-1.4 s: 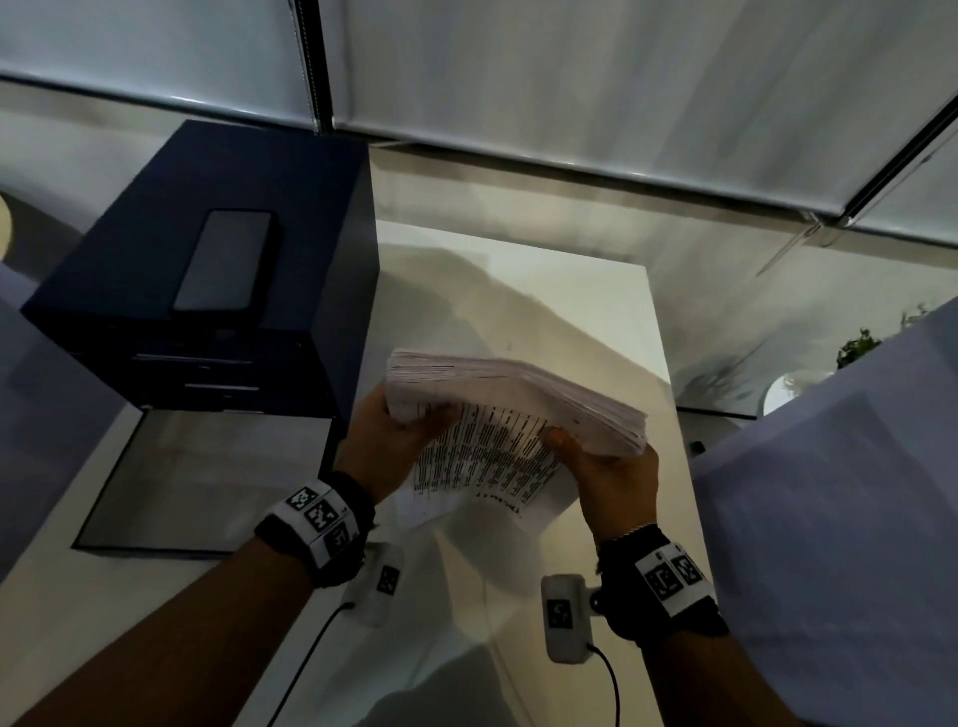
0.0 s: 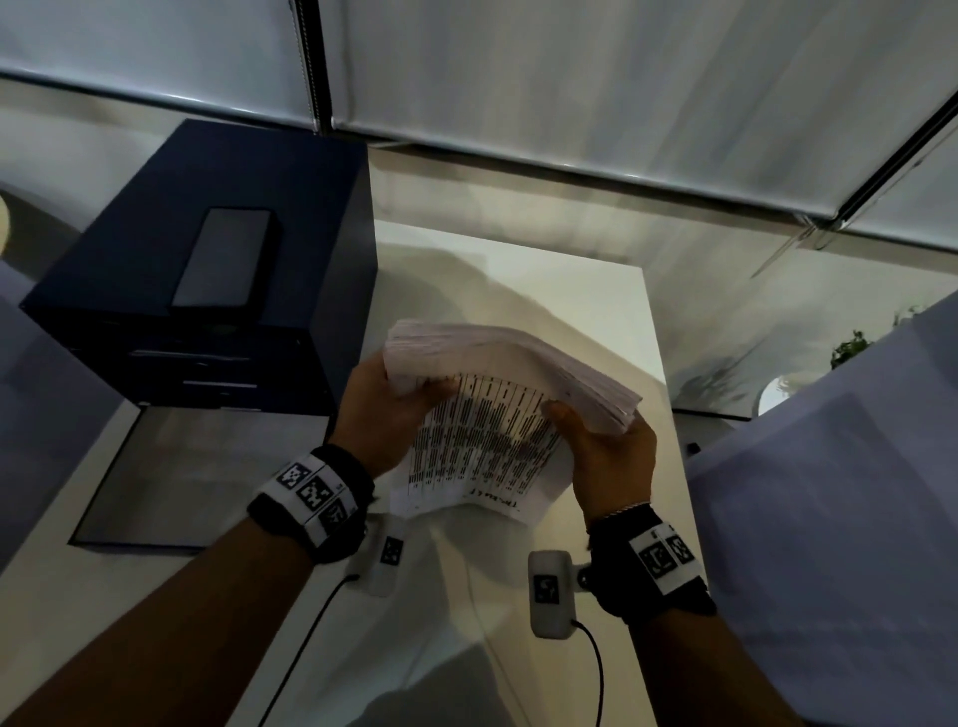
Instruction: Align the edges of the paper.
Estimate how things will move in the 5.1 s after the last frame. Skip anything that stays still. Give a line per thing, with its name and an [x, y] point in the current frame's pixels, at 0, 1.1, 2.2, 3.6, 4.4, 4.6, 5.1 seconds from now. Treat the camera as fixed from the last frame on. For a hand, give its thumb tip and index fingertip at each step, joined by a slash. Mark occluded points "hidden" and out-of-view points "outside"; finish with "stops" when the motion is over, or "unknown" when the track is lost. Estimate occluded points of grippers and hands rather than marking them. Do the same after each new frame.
stack of printed paper: [491, 417] [493, 429] [486, 432] [479, 420] [492, 429] [484, 449] [465, 518]
left hand: [448, 386]/[442, 355] [482, 393]/[467, 385] [409, 432]/[396, 410] [399, 399]/[327, 343] [429, 429]/[418, 399] [431, 419]/[425, 404] [418, 450]/[389, 422]
right hand: [554, 415]/[573, 393] [510, 384]/[522, 320] [569, 468]/[581, 457] [528, 408]/[550, 397] [522, 465]/[537, 445] [518, 461]/[538, 444] [518, 498]/[528, 483]

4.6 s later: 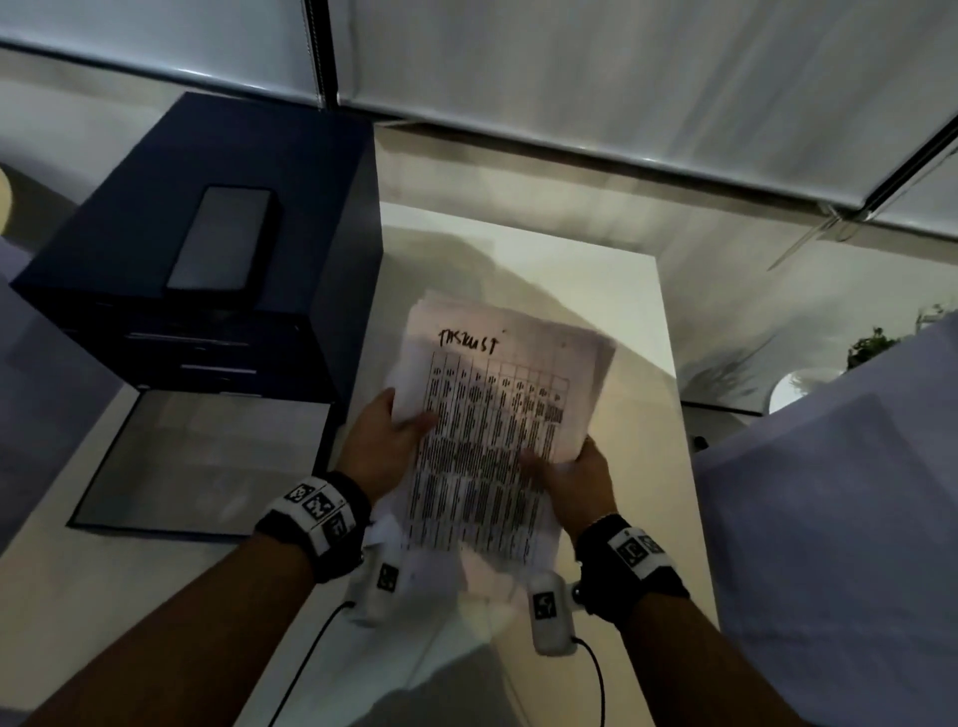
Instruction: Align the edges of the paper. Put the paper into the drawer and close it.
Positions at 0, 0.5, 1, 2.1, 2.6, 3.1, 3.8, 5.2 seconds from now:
stack of printed paper: [488, 442] [467, 509] [466, 509] [384, 531] [196, 564] [212, 480] [236, 441] [233, 444]
left hand: [435, 409]/[429, 394] [421, 440]/[392, 411] [417, 438]/[400, 402] [288, 473]/[292, 478] [80, 504]/[69, 550] [143, 418]/[135, 448] [153, 458]/[154, 457] [145, 491]/[197, 429]
right hand: [523, 454]/[544, 438] [522, 491]/[532, 475] [516, 484]/[550, 457] [466, 487]/[469, 469] [288, 513]/[293, 538] [263, 514]/[264, 532] [296, 460]/[299, 478] [269, 502]/[270, 462]

